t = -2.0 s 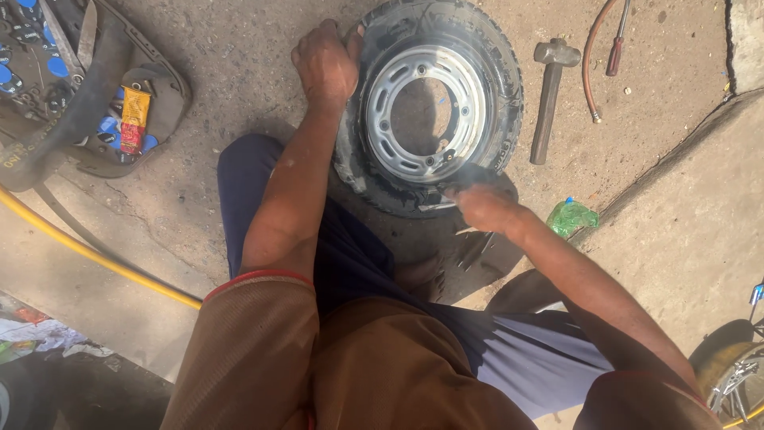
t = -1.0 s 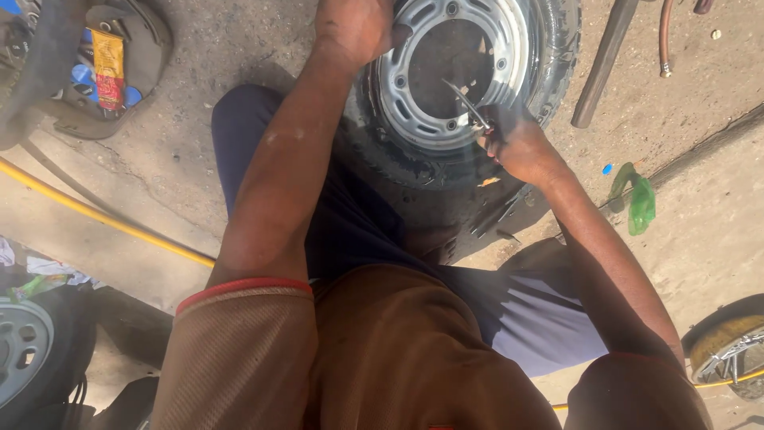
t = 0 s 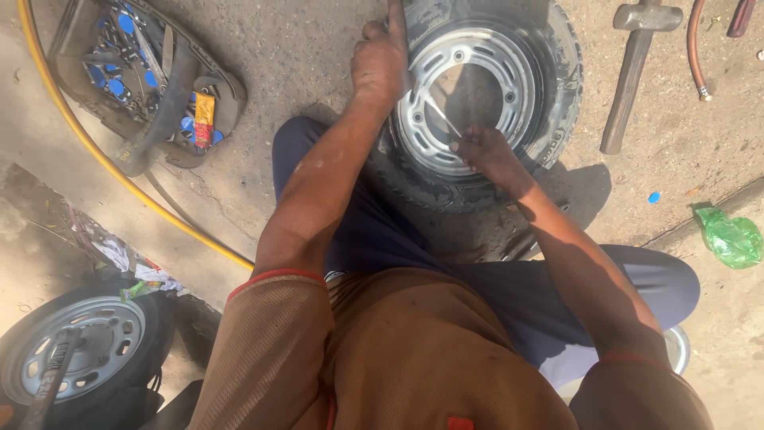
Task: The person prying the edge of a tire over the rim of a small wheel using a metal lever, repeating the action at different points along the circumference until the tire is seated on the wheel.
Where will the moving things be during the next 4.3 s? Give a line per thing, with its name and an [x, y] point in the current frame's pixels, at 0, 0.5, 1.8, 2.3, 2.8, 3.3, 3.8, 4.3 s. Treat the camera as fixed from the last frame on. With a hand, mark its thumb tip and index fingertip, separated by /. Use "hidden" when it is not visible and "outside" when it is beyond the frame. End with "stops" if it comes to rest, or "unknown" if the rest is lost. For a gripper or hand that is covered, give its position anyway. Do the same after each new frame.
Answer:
small black tire on silver rim: [468, 98] [466, 91] [479, 95] [471, 93] [482, 93] [464, 95] [449, 121] [450, 118]
flat screwdriver lever with red handle: [456, 131] [430, 102] [453, 143] [447, 128] [451, 127] [397, 148] [350, 139] [399, 178]
left hand: [400, 71]/outside [401, 73]/outside [418, 60]/[400, 23] [410, 56]/[398, 45] [417, 60]/[411, 49] [400, 48]/[358, 21] [400, 66]/[368, 29] [407, 62]/[373, 18]
right hand: [453, 144]/[453, 145] [414, 120]/[412, 128] [457, 154]/[456, 144] [450, 135]/[448, 122] [449, 133]/[446, 121] [400, 147]/[399, 141] [318, 143]/[313, 142] [392, 187]/[388, 182]

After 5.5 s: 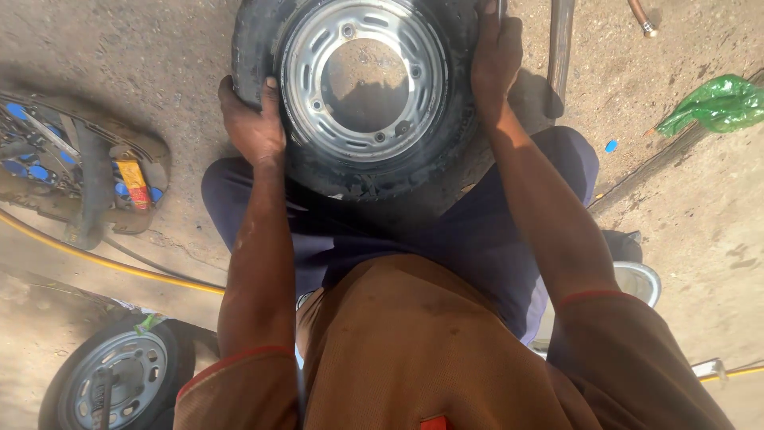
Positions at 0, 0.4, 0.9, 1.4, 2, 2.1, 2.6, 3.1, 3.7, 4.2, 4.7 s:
small black tire on silver rim: [365, 79] [368, 70] [360, 76] [357, 75] [345, 69] [341, 60] [345, 70] [348, 77] [348, 86] [351, 81] [375, 75]
flat screwdriver lever with red handle: [500, 14] [511, 32] [489, 35] [494, 16] outside outside [344, 137] [337, 136] [337, 133] [302, 154] [280, 148]
left hand: [273, 77]/[224, 78] [280, 68]/[228, 57] [282, 95]/[233, 89] [266, 81]/[219, 77] [277, 85]/[200, 54] [274, 77]/[188, 44] [275, 77]/[196, 40] [270, 80]/[200, 36] [274, 84]/[205, 40] [277, 83]/[194, 34] [282, 56]/[222, 33]
right hand: [492, 11]/[488, 27] [507, 34]/[495, 45] [481, 29]/[482, 46] [483, 13]/[483, 35] [466, 10]/[472, 8] [463, 4]/outside [334, 135]/[327, 133] [326, 122]/[322, 136] [346, 139]/[319, 127] [303, 148]/[296, 139] [227, 175]/[222, 169]

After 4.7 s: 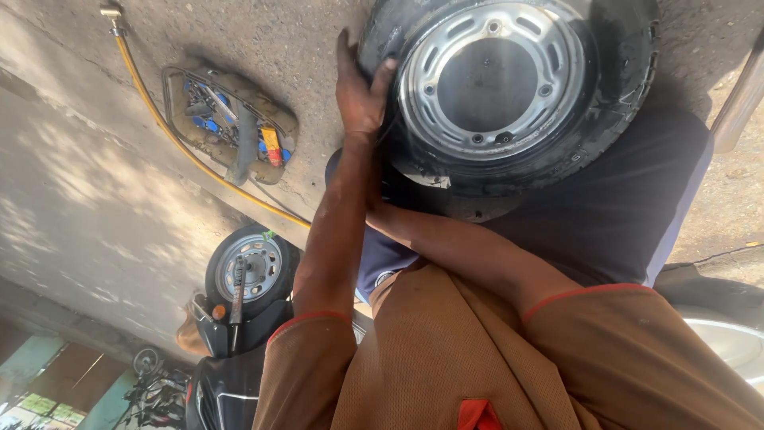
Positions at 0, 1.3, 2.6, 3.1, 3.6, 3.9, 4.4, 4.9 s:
small black tire on silver rim: [494, 76] [469, 62] [452, 78] [446, 104] [453, 48] [472, 17] [467, 32] [475, 28]
flat screwdriver lever with red handle: [382, 139] [498, 145] [475, 189] [483, 189] [414, 155] [451, 138] [523, 104] [509, 108]
left hand: [397, 58]/[339, 27] [414, 59]/[345, 28] [428, 56]/[368, 23] [384, 58]/[326, 35] [355, 65]/[320, 65] [362, 20]/[324, 23] [376, 22]/[323, 28] [394, 30]/[330, 25]
right hand: [332, 165]/[328, 155] [493, 155]/[490, 140] [472, 201]/[476, 197] [477, 195]/[478, 185] [415, 176]/[413, 162] [388, 164]/[395, 130] [530, 106]/[516, 99] [507, 109]/[513, 109]

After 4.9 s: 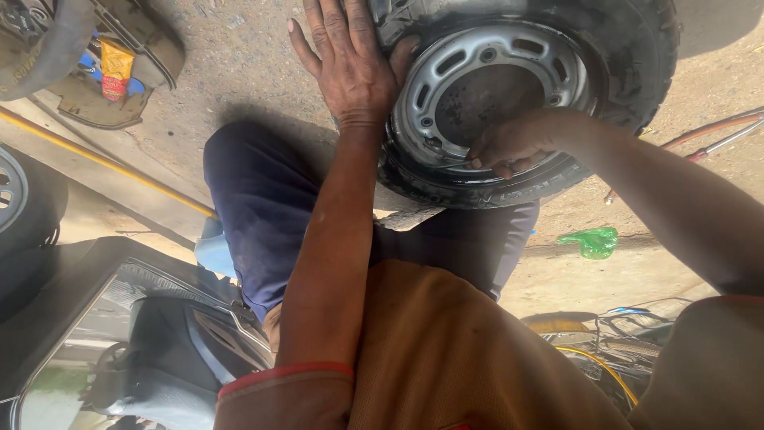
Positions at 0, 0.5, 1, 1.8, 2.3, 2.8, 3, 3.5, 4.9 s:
small black tire on silver rim: [506, 93] [498, 105] [507, 118] [481, 113] [463, 81] [475, 77] [474, 76] [490, 80] [420, 72]
flat screwdriver lever with red handle: [473, 162] [441, 221] [454, 218] [455, 133] [438, 137] [428, 122] [415, 139] [296, 152] [580, 8]
left hand: [415, 38]/outside [431, 54]/[378, 11] [423, 39]/outside [403, 61]/[358, 1] [407, 5]/outside [423, 25]/outside [428, 28]/outside [441, 24]/outside outside
right hand: [477, 166]/[471, 162] [433, 224]/[435, 223] [452, 230]/[461, 223] [441, 137]/[440, 125] [444, 136]/[430, 128] [430, 117]/[412, 119] [416, 133]/[409, 141] [337, 170]/[332, 170] [528, 26]/[567, 20]

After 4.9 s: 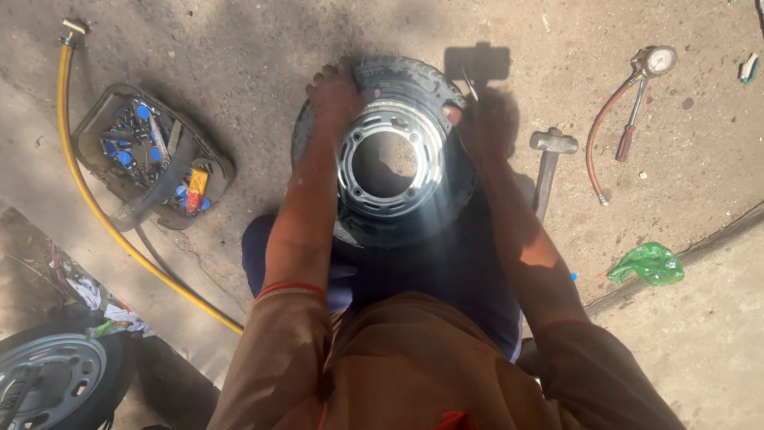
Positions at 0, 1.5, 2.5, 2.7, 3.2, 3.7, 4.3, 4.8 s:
small black tire on silver rim: [386, 155] [385, 167] [416, 166] [414, 166] [410, 166] [410, 164] [409, 167] [416, 163]
flat screwdriver lever with red handle: [475, 98] [472, 107] [377, 208] [374, 203] [375, 214] [376, 197] [366, 217] [258, 188]
left hand: [378, 97]/[342, 61] [385, 112]/[362, 81] [397, 140]/[386, 76] [397, 143]/[389, 82] [400, 145]/[386, 93] [402, 147]/[388, 95] [401, 151]/[388, 100] [402, 145]/[385, 88]
right hand: [447, 114]/[472, 107] [453, 127]/[470, 115] [380, 212]/[378, 206] [375, 205]/[370, 200] [379, 216]/[375, 217] [378, 201]/[369, 196] [365, 219]/[362, 214] [302, 226]/[296, 230]

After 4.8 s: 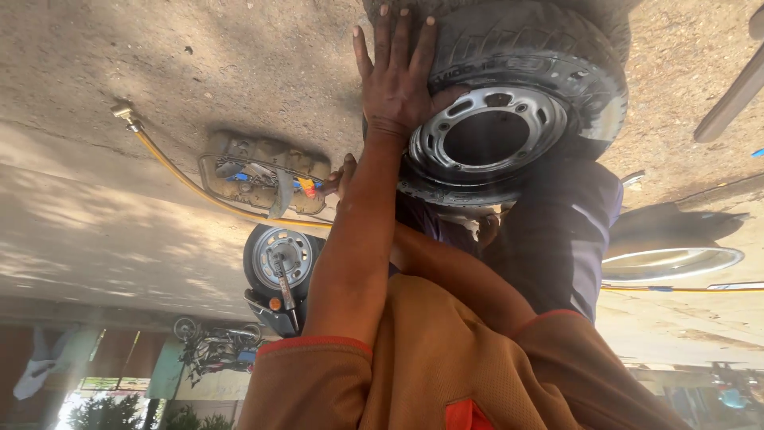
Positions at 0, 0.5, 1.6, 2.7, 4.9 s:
small black tire on silver rim: [492, 117] [481, 169] [480, 152] [477, 153] [481, 120]
flat screwdriver lever with red handle: [337, 180] [335, 222] [437, 192] [470, 151] outside
left hand: [469, 92]/[426, 18] [426, 109]/[383, 70] [387, 82]/[347, 66] [380, 85]/[362, 86] outside/[377, 8]
right hand: [388, 202]/[384, 206] [409, 197]/[408, 198] [437, 215]/[433, 207] [472, 155]/[446, 168] [515, 32]/outside

